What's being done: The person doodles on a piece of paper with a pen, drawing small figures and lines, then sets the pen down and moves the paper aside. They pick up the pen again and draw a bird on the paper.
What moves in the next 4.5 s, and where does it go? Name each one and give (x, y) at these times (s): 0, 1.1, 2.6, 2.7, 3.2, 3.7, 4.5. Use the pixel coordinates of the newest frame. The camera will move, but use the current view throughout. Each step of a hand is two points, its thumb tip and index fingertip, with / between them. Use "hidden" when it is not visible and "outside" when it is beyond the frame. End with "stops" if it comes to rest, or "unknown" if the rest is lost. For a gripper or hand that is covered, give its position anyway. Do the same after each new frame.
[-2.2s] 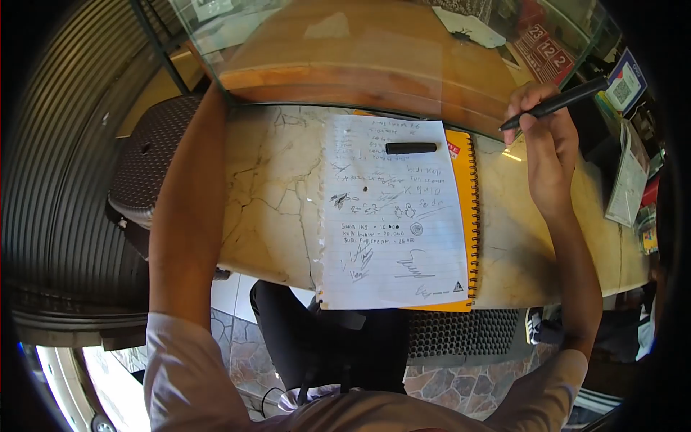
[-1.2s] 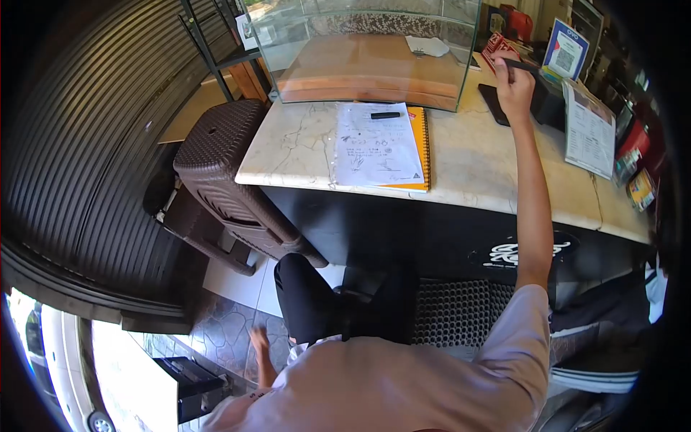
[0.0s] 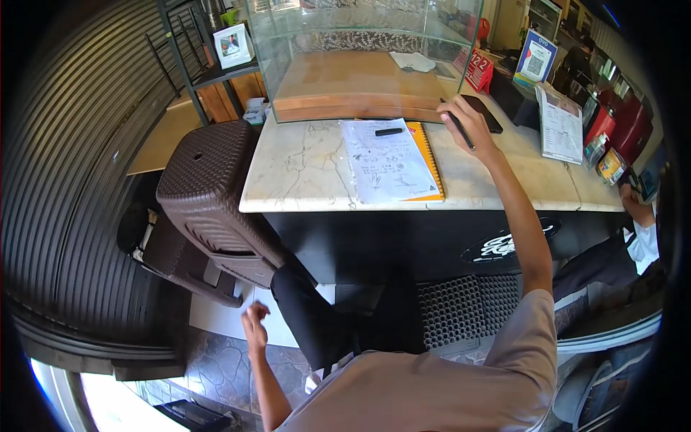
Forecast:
black pen: (458, 125) (421, 117) (419, 131) (419, 130) (417, 128) (420, 129) (415, 110)
left hand: (249, 308)/(266, 316) (414, 233)/(412, 224) (423, 234)/(418, 231) (424, 234)/(418, 231) (422, 233)/(416, 231) (425, 230)/(418, 230) (433, 227)/(414, 221)
right hand: (444, 115)/(443, 110) (402, 139)/(400, 130) (402, 160)/(397, 146) (403, 161)/(397, 147) (404, 159)/(397, 144) (405, 159)/(398, 146) (412, 137)/(408, 130)

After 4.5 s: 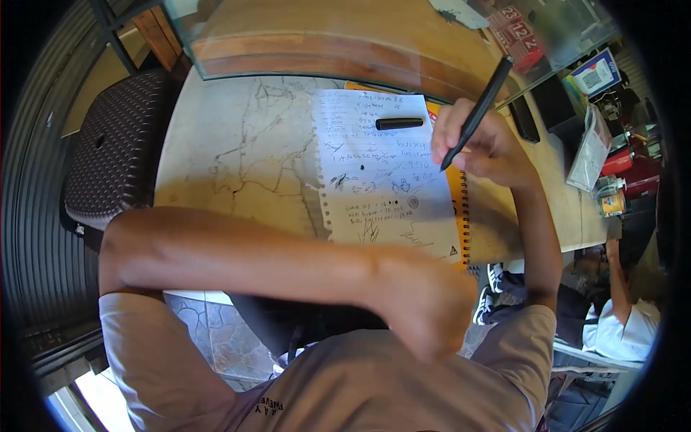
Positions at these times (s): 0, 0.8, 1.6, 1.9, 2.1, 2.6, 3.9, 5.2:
black pen: (477, 113) (509, 25) (514, 77) (519, 65) (534, 64) (501, 70) hidden hidden
left hand: (444, 318)/(424, 315) (418, 37)/(390, 33) (463, 105)/(464, 69) (474, 128)/(472, 112) (466, 127)/(460, 125) (464, 127)/(465, 129) (441, 21)/(423, 38) (436, 29)/(404, 37)
right hand: (458, 164)/(453, 145) (463, 12)/outside (521, 46)/(542, 14) (539, 43)/(593, 37) unknown

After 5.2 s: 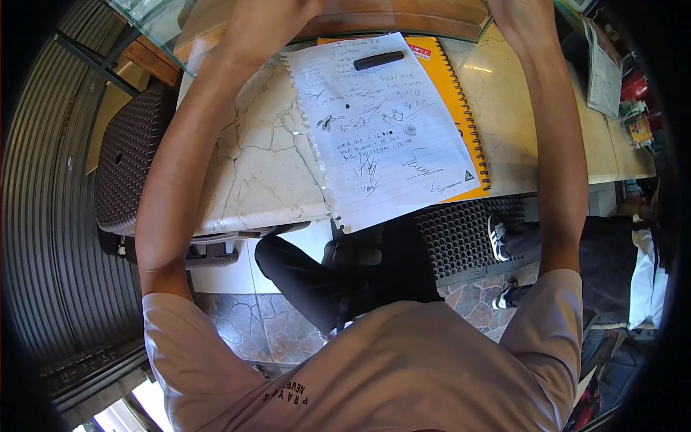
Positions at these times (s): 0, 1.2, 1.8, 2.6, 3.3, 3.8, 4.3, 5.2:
black pen: hidden hidden hidden hidden outside (463, 35) (444, 24) (436, 54)
left hand: outside outside outside outside (372, 7)/outside (363, 93)/(393, 73) (364, 92)/(379, 70) (358, 100)/(380, 70)

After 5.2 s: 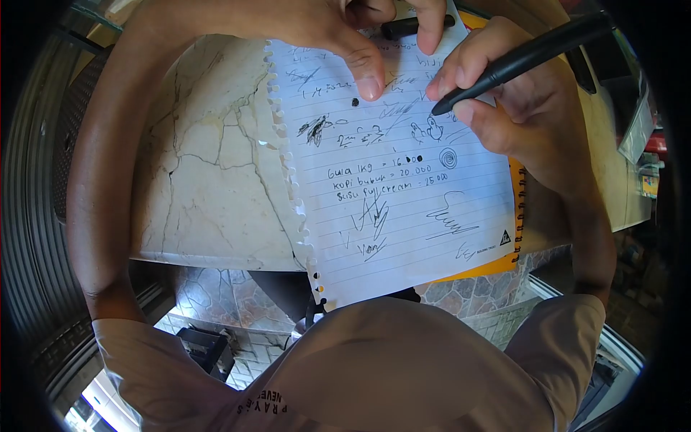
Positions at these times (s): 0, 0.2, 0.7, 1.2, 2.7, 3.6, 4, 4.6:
black pen: (520, 59) (519, 60) (517, 61) (515, 63) hidden (564, 61) (473, 37) outside
left hand: (371, 94)/(416, 50) (371, 95)/(414, 52) (373, 95)/(418, 52) (373, 90)/(414, 47) (371, 90)/(407, 70) unknown

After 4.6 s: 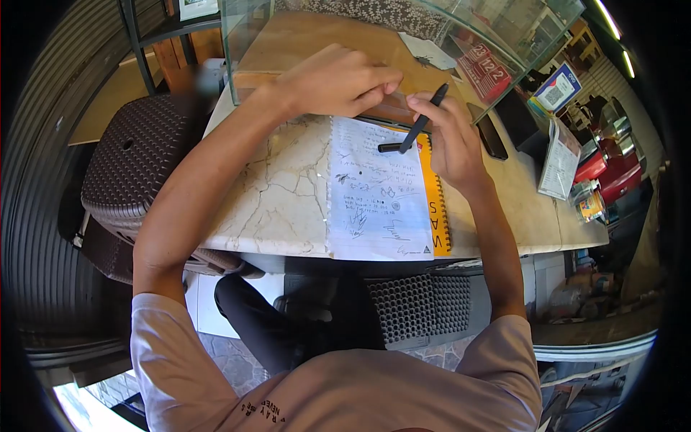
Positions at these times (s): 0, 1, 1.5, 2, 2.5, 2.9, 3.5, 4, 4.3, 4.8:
black pen: (424, 118) (402, 130) (448, 119) (415, 125) (446, 122) (417, 141) (462, 127) (418, 157) (416, 155) (452, 131)
black pen cap: (393, 147) (393, 147) (393, 147) (393, 147) (393, 147) (393, 147) (393, 147) (392, 144) (391, 142) (393, 121)
left hand: (376, 88)/(384, 87) (374, 89)/(380, 86) (373, 89)/(379, 86) (372, 90)/(378, 87) (372, 88)/(376, 87) (372, 93)/(373, 92) (382, 121)/(377, 117) (382, 152)/(391, 141) (379, 144)/(397, 138) (381, 129)/(387, 115)
right hand: (432, 122)/(412, 102) (402, 145)/(394, 137) (401, 148)/(398, 141) (398, 153)/(387, 148) (404, 149)/(393, 147) (402, 161)/(390, 163) (411, 151)/(402, 145) (394, 179)/(380, 178) (399, 177)/(386, 170) (408, 156)/(401, 148)

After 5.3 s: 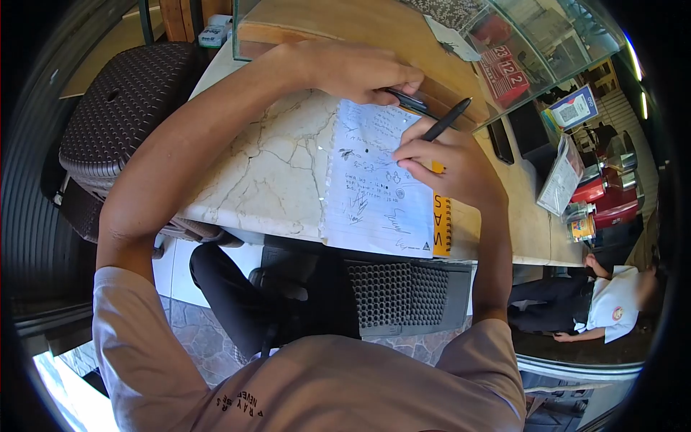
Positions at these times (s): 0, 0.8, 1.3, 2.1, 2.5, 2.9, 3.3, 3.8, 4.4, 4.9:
black pen: (435, 131) (471, 122) (429, 145) (472, 127) (492, 120) (475, 113) (497, 127) (492, 127) (447, 117) (435, 118)
left hand: (394, 103)/(403, 90) (397, 105)/(404, 91) (395, 107)/(404, 94) (392, 107)/(399, 95) (392, 104)/(403, 96) (383, 102)/(408, 99) (392, 102)/(416, 93) (381, 104)/(378, 92) (384, 95)/(383, 78) (388, 100)/(398, 82)
right hand: (414, 153)/(407, 145) (412, 160)/(407, 150) (406, 171)/(398, 166) (421, 157)/(415, 145) (452, 124)/(449, 122) (432, 113)/(439, 121) (467, 121)/(469, 111) (461, 128)/(460, 119) (415, 129)/(439, 123) (404, 126)/(427, 124)

